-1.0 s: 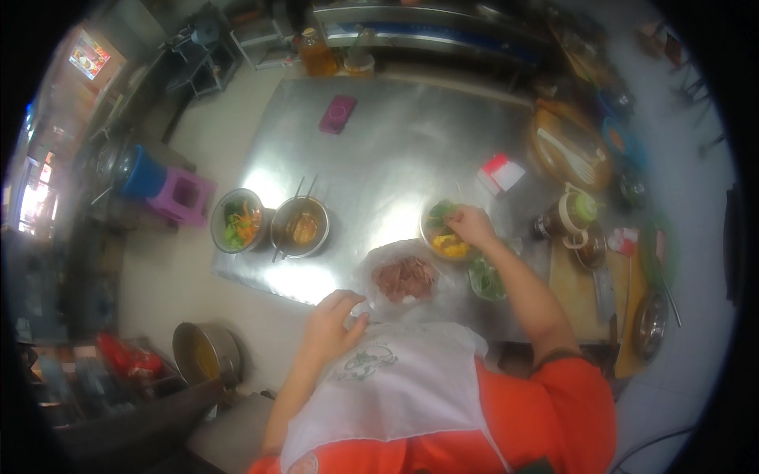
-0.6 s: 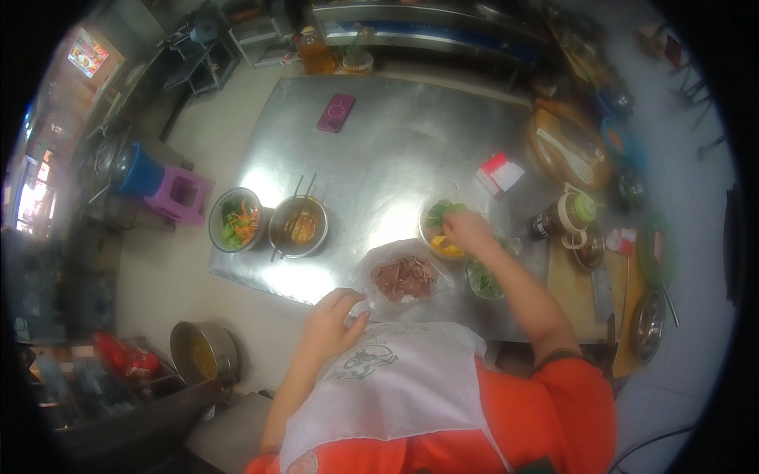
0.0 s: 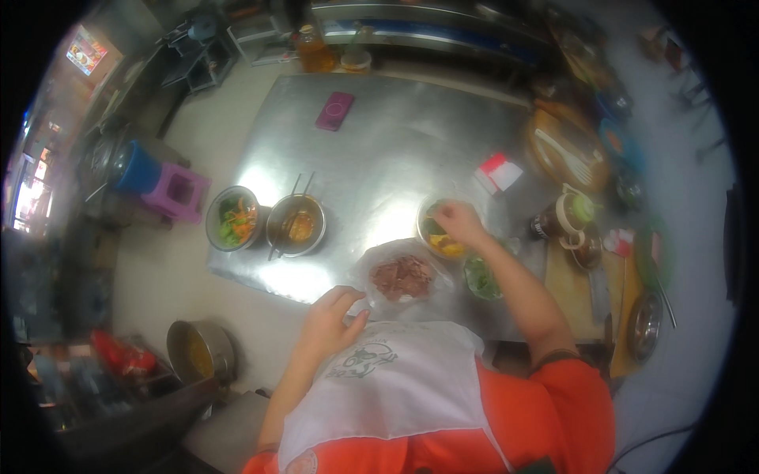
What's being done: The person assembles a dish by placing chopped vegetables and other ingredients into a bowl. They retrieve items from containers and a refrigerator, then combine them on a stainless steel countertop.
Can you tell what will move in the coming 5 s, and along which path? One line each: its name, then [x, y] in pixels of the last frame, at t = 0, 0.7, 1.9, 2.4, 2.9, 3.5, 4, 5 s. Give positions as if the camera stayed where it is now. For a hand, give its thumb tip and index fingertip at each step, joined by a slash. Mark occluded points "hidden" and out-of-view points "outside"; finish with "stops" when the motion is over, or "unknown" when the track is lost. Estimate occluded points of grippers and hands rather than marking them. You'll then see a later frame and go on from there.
left hand: [364, 311]/[362, 296] [368, 313]/[365, 299] [366, 314]/[363, 300] [370, 312]/[367, 297] [387, 310]/[366, 271] [387, 311]/[370, 275] [387, 312]/[373, 279] [387, 311]/[378, 281]
right hand: [434, 214]/[439, 219] [453, 241]/[454, 241] [437, 227]/[440, 228] [479, 210]/[476, 212] [475, 213]/[473, 212] [475, 213]/[474, 210] [480, 211]/[478, 210] [477, 217]/[475, 215]

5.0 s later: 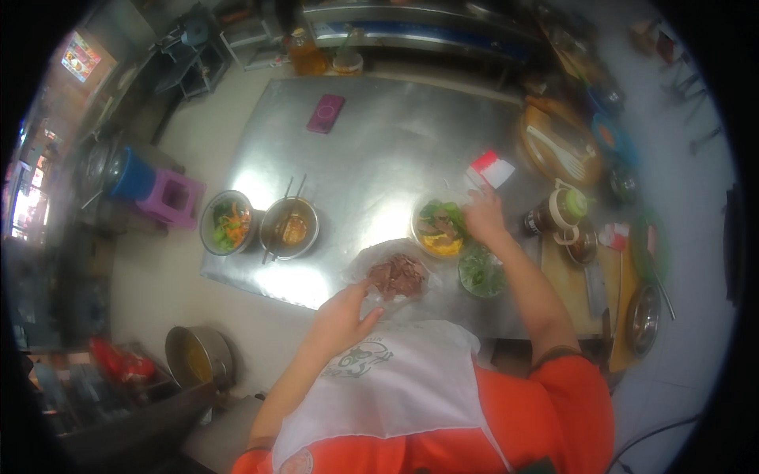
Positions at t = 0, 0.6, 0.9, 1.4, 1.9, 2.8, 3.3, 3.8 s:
clear plastic bag of sliced meat: [396, 276] [396, 276] [397, 275] [401, 275] [385, 284] [404, 289] [392, 282] [390, 272]
left hand: [379, 312]/[369, 282] [379, 312]/[369, 281] [380, 302]/[362, 267] [359, 262]/[356, 244] [355, 279]/[336, 234] [380, 265]/[378, 259] [378, 258]/[389, 264] [376, 282]/[367, 250]
right hand: [469, 215]/[468, 214] [470, 233]/[461, 224] [466, 222]/[463, 212] [452, 280]/[451, 276] [408, 310]/[409, 307] [379, 252]/[378, 260] [380, 261]/[386, 257] [382, 273]/[389, 270]

